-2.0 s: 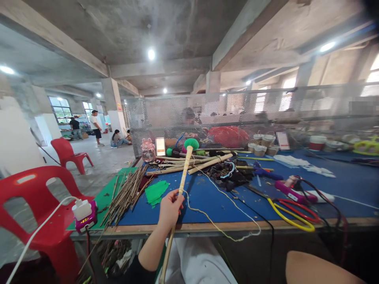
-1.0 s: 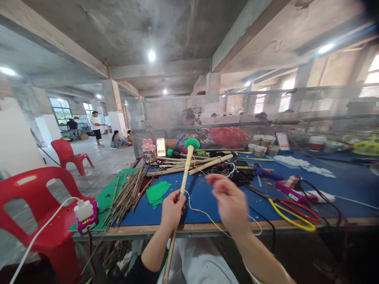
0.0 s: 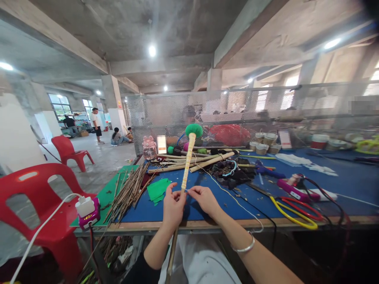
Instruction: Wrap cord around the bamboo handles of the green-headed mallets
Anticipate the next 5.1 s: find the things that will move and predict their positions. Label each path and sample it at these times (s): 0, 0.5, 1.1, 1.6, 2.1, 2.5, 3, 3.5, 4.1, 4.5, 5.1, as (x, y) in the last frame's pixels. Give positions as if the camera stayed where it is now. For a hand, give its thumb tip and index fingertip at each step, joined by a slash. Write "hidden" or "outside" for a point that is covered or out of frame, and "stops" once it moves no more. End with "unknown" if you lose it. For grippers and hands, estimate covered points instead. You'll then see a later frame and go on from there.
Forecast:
green-headed bamboo mallet: (184, 188) (184, 186) (178, 185) (183, 187) (184, 186) (187, 185) (185, 186) (188, 184) stops
yellow-white cord: (258, 229) (256, 227) (223, 208) (262, 244) (262, 228) (255, 218) (260, 221) (263, 223) stops
left hand: (187, 191)/(178, 184) (187, 192)/(183, 190) (180, 188)/(179, 186) (184, 190)/(183, 188) (185, 191)/(185, 192) (184, 190)/(173, 179) (187, 192)/(183, 191) (189, 187)/(191, 192) (190, 191)/(192, 195) stops
right hand: (189, 190)/(188, 195) (185, 188)/(185, 187) (219, 205)/(224, 217) (262, 231)/(261, 220) (188, 201)/(181, 191) (186, 192)/(182, 192) (184, 185)/(186, 188) (189, 182)/(186, 183) (190, 184)/(188, 182) stops

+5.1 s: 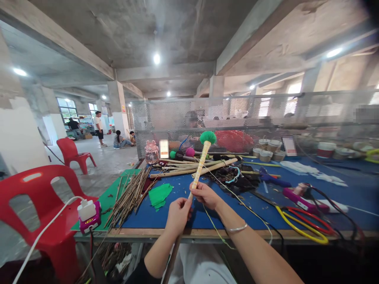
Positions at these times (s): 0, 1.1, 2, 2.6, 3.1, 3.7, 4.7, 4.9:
yellow-white cord: (269, 235) (269, 234) (269, 232) (266, 230) (264, 228) (259, 228) (249, 219) (249, 220)

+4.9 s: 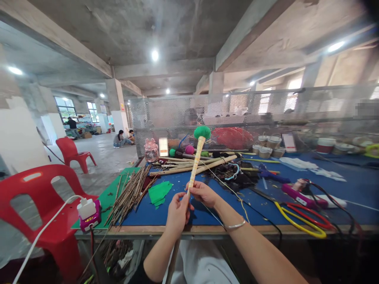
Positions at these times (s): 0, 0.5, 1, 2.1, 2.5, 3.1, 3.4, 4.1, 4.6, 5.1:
green-headed bamboo mallet: (191, 186) (189, 187) (188, 183) (187, 185) (188, 186) (187, 186) (188, 185) (187, 186) (179, 190) (172, 193)
yellow-white cord: (247, 216) (241, 214) (233, 201) (235, 205) (233, 205) (230, 204) (228, 202) (225, 199) (224, 201) (247, 246)
left hand: (189, 196)/(189, 199) (188, 198)/(189, 203) (188, 190)/(188, 194) (188, 194)/(188, 197) (188, 195)/(187, 200) (186, 195)/(189, 198) (189, 197)/(185, 198) (188, 196)/(187, 199) (179, 191)/(182, 196) (173, 194)/(176, 198)
right hand: (189, 189)/(188, 189) (191, 189)/(187, 189) (186, 182)/(187, 183) (188, 185)/(186, 184) (188, 185)/(186, 185) (187, 187)/(185, 187) (186, 190)/(186, 187) (188, 188)/(185, 187) (188, 203)/(187, 199) (256, 246)/(242, 232)

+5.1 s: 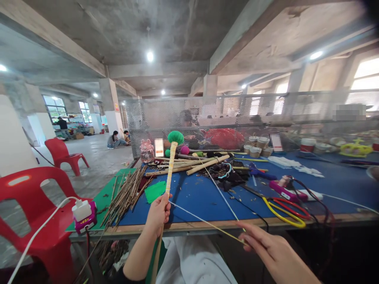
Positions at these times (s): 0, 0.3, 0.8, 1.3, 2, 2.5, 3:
yellow-white cord: (237, 237) (222, 236) (224, 227) (225, 222) (200, 189) (216, 187) (211, 221)
right hand: (245, 236)/(233, 225) (254, 259)/(246, 245) (201, 180)/(202, 181) (202, 172)/(202, 172) (207, 125)/(206, 130) (250, 105)/(238, 111) (238, 221)/(229, 213)

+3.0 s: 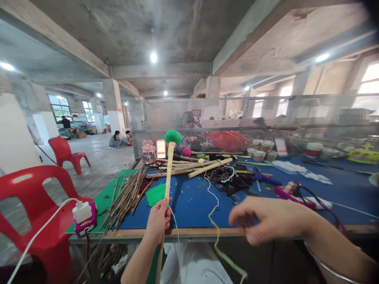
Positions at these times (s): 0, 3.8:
yellow-white cord: (216, 229) (209, 199)
right hand: (246, 231)/(235, 222) (195, 145)/(198, 149)

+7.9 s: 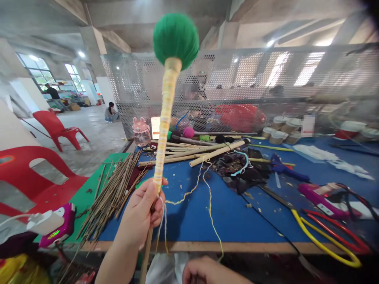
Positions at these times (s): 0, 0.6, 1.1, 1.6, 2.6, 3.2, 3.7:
green-headed bamboo mallet: (160, 162) (187, 195) (194, 200) (194, 205) (171, 173) (185, 191) (181, 190)
yellow-white cord: hidden (197, 256) (212, 259) (189, 258) outside outside outside
left hand: (157, 183)/(164, 183) (174, 238)/(184, 227) (186, 242)/(193, 224) (183, 259)/(192, 232) (170, 192)/(177, 186) (187, 208)/(189, 200) (178, 193)/(183, 192)

